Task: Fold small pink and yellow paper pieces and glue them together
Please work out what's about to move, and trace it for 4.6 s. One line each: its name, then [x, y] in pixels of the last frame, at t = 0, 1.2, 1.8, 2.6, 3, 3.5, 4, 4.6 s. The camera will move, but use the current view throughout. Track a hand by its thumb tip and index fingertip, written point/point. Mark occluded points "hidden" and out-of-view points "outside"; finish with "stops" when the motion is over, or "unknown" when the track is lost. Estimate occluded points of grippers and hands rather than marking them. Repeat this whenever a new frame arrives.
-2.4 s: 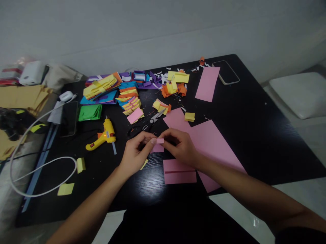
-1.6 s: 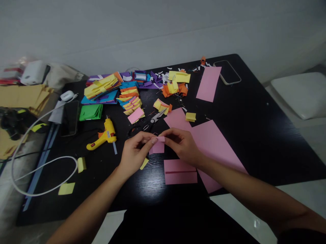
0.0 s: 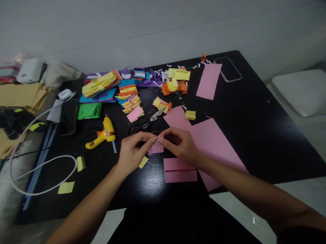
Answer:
small folded pink paper: [157, 146] [156, 147] [155, 145] [158, 147] [159, 146] [159, 132] stops
left hand: [155, 139]/[157, 139] [154, 138]/[155, 140] [153, 136]/[153, 139] [155, 138]/[155, 140] [152, 137]/[153, 139] [153, 137]/[150, 128] [154, 135]/[151, 135] [156, 139]/[157, 136]
right hand: [159, 140]/[159, 139] [158, 139]/[157, 138] [157, 142]/[158, 135] [157, 138]/[157, 138] [159, 135]/[159, 136] [164, 130]/[165, 119] [163, 131]/[166, 127] [159, 138]/[161, 134]

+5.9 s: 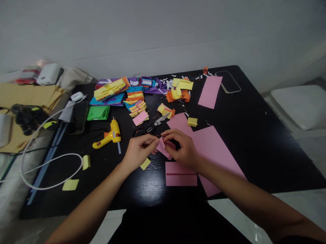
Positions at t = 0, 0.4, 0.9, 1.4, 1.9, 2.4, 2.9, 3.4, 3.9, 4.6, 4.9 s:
small folded pink paper: [163, 147] [163, 149] [158, 154] [162, 146] [160, 147] [159, 147] [158, 147] [156, 145] [155, 146] [156, 148] [157, 149]
left hand: [160, 141]/[161, 143] [160, 142]/[159, 144] [160, 142]/[156, 137] [160, 144]/[159, 141] [160, 142]/[159, 141] [159, 142]/[160, 140] [160, 145]/[163, 143] [158, 142]/[159, 141] [157, 140]/[157, 140] [160, 143]/[158, 140] [161, 144]/[160, 143]
right hand: [164, 143]/[163, 144] [164, 144]/[161, 141] [161, 150]/[159, 148] [161, 143]/[165, 143] [162, 141]/[162, 135] [162, 144]/[162, 136] [163, 141]/[161, 138] [163, 146]/[159, 135] [164, 147]/[158, 136] [161, 149]/[160, 141] [163, 144]/[160, 141]

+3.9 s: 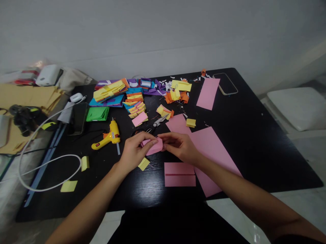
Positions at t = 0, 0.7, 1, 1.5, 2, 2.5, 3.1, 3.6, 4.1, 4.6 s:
left hand: [156, 141]/[156, 141] [159, 143]/[157, 141] [160, 144]/[159, 144] [157, 143]/[159, 142] [153, 140]/[158, 137] [158, 143]/[158, 144] [161, 148]/[161, 149] [162, 148]/[160, 153] [161, 147]/[158, 152] [158, 140]/[154, 150]
right hand: [163, 147]/[157, 137] [160, 149]/[159, 142] [162, 144]/[159, 142] [162, 143]/[160, 140] [163, 142]/[160, 139] [162, 143]/[160, 140] [162, 145]/[158, 143] [162, 145]/[159, 144] [163, 142]/[160, 140] [160, 145]/[159, 140]

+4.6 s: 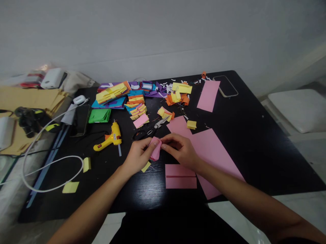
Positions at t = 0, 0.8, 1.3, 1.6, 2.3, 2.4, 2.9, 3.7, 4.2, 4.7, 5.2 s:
small folded pink paper: [155, 149] [162, 151] [163, 151] [164, 152] [161, 152] [161, 151] [161, 152] [166, 151] stops
left hand: [159, 142]/[155, 152] [160, 146]/[158, 140] [160, 144]/[157, 141] [158, 143]/[157, 142] [156, 145]/[160, 144] [156, 145]/[160, 144] [159, 146]/[158, 144] [162, 147]/[160, 147] [161, 147]/[159, 145] [160, 145]/[161, 144] [161, 146]/[160, 141]

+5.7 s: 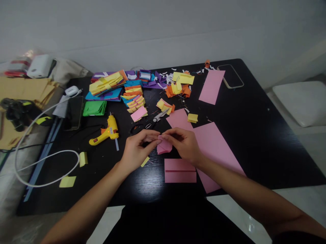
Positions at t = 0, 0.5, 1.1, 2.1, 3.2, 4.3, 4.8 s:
small folded pink paper: [164, 144] [164, 145] [163, 146] [159, 146] [159, 138] [159, 135] [160, 134]
left hand: [162, 142]/[160, 134] [162, 141]/[160, 135] [157, 138]/[158, 139] [156, 137]/[156, 139] [151, 132]/[151, 130] [152, 133]/[153, 134] [153, 133]/[151, 131]
right hand: [162, 136]/[162, 135] [162, 136]/[162, 135] [161, 138]/[162, 137] [162, 136]/[161, 137] [163, 139]/[161, 130] [166, 131]/[165, 128] [164, 132]/[165, 128]

